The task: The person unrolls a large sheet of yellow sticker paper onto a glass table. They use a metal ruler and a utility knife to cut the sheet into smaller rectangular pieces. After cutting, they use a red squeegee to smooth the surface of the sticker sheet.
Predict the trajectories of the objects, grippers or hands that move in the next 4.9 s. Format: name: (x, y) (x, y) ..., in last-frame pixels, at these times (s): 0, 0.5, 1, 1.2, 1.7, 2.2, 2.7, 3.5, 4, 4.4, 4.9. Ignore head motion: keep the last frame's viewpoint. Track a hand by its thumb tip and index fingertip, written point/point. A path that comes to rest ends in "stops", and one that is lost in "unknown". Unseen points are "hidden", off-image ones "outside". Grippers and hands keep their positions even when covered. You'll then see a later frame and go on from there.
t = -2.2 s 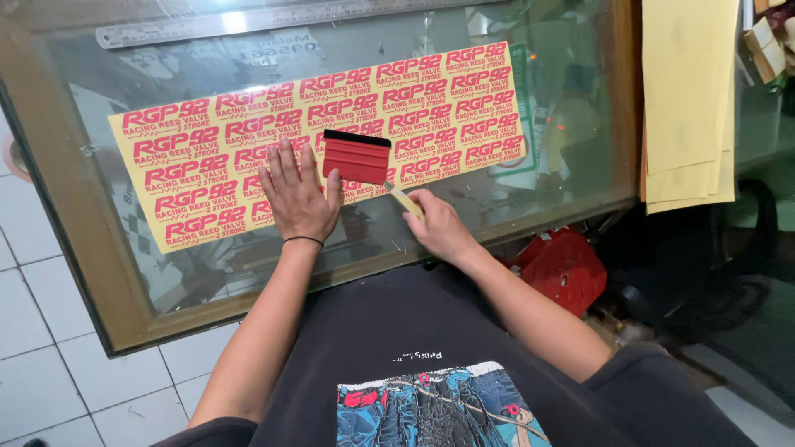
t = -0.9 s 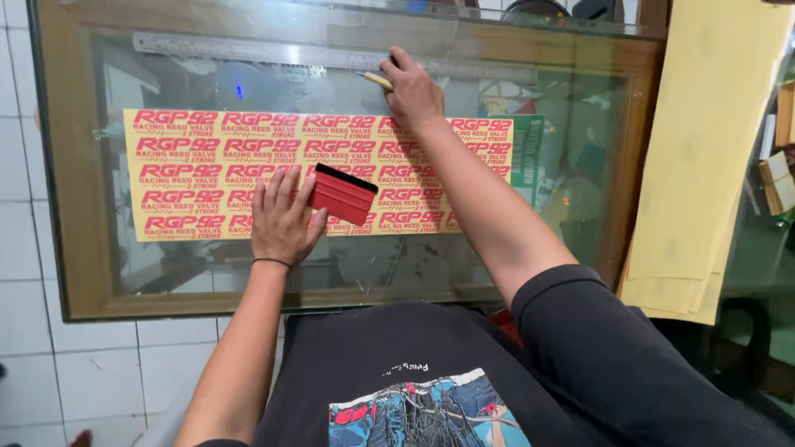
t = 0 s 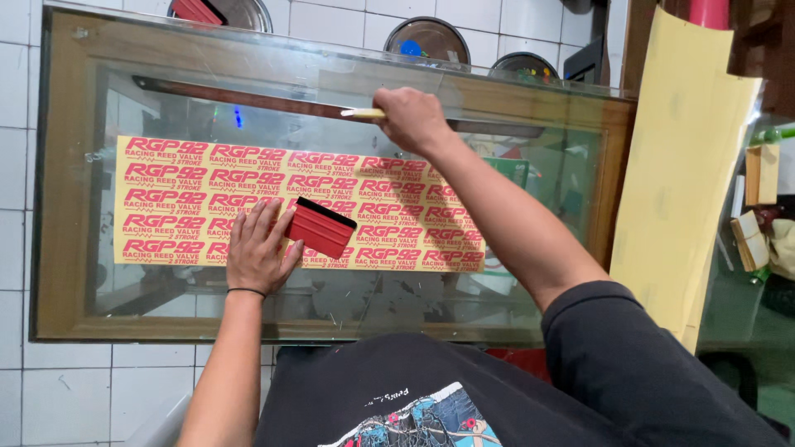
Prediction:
long metal ruler: (338, 110) (475, 151) (490, 204) (498, 211) (504, 228) (504, 229) (505, 230) (505, 229) (505, 229) (503, 228) (499, 226)
yellow utility knife: (366, 113) (482, 242) (523, 273) (522, 282) (526, 271) (526, 271) (526, 270) (526, 271) (527, 269) (527, 270) (535, 270)
left hand: (302, 242)/(292, 211) (298, 217)/(286, 192) (482, 217)/(475, 168) (487, 218)/(486, 166) (489, 219)/(493, 169) (490, 220)/(493, 170) (491, 220)/(492, 168) (491, 221)/(492, 169) (491, 230)/(491, 168) (490, 234)/(490, 167) (487, 241)/(488, 166)
right hand: (378, 122)/(380, 114) (469, 242)/(484, 229) (521, 279)/(516, 270) (514, 295)/(506, 288) (480, 282)/(534, 267) (483, 282)/(534, 267) (482, 282)/(533, 267) (483, 283)/(534, 268) (483, 282)/(535, 267) (483, 282)/(534, 266) (527, 276)/(542, 264)

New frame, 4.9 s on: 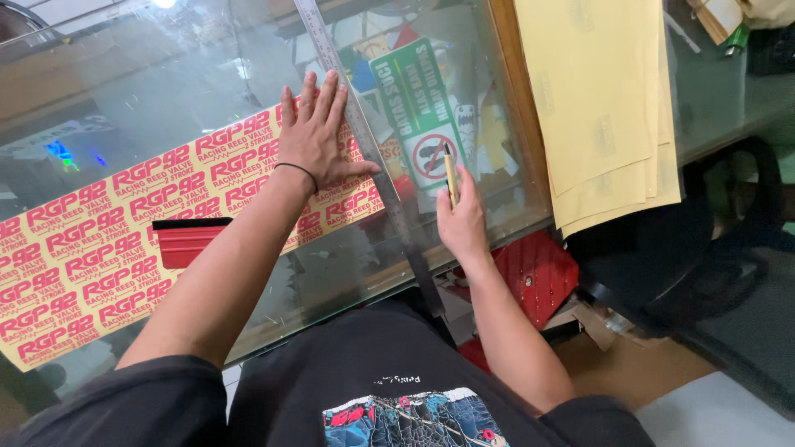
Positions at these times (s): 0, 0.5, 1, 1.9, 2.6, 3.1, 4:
long metal ruler: (371, 155) (363, 145) (362, 143) (370, 146) (377, 166) (358, 159) (315, 119)
yellow utility knife: (451, 178) (370, 102) (360, 98) (390, 164) (415, 222) (431, 207) (387, 209)
left hand: (383, 172)/(345, 84) (379, 172)/(342, 88) (377, 170)/(343, 89) (384, 169)/(348, 82) (387, 166)/(347, 79) (374, 180)/(334, 99) (293, 199)/(235, 161)
right hand: (442, 189)/(459, 165) (369, 115)/(370, 111) (361, 106)/(369, 121) (392, 177)/(396, 178) (416, 240)/(417, 231) (411, 223)/(427, 215) (381, 234)/(395, 214)

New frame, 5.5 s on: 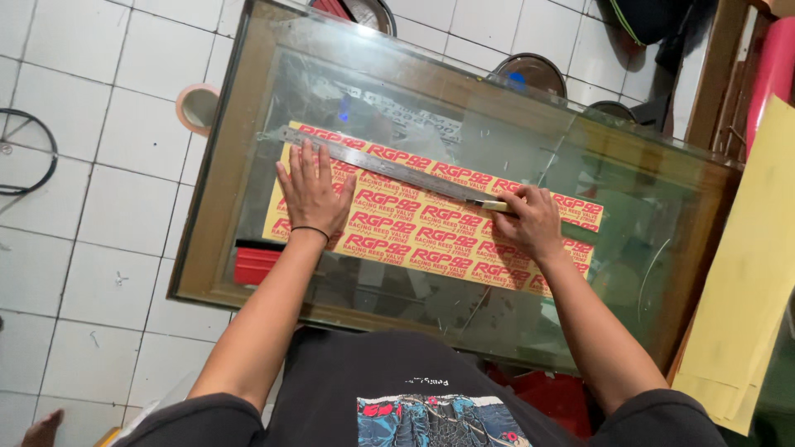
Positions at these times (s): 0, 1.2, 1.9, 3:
long metal ruler: (437, 185) (436, 175) (431, 173) (445, 170)
yellow utility knife: (493, 205) (543, 230) (543, 229) (553, 232)
left hand: (356, 176)/(323, 149) (353, 152)/(297, 134) (354, 149)/(296, 130) (357, 147)/(306, 131)
right hand: (495, 213)/(501, 197) (546, 221)/(550, 209) (548, 221)/(550, 207) (561, 223)/(574, 207)

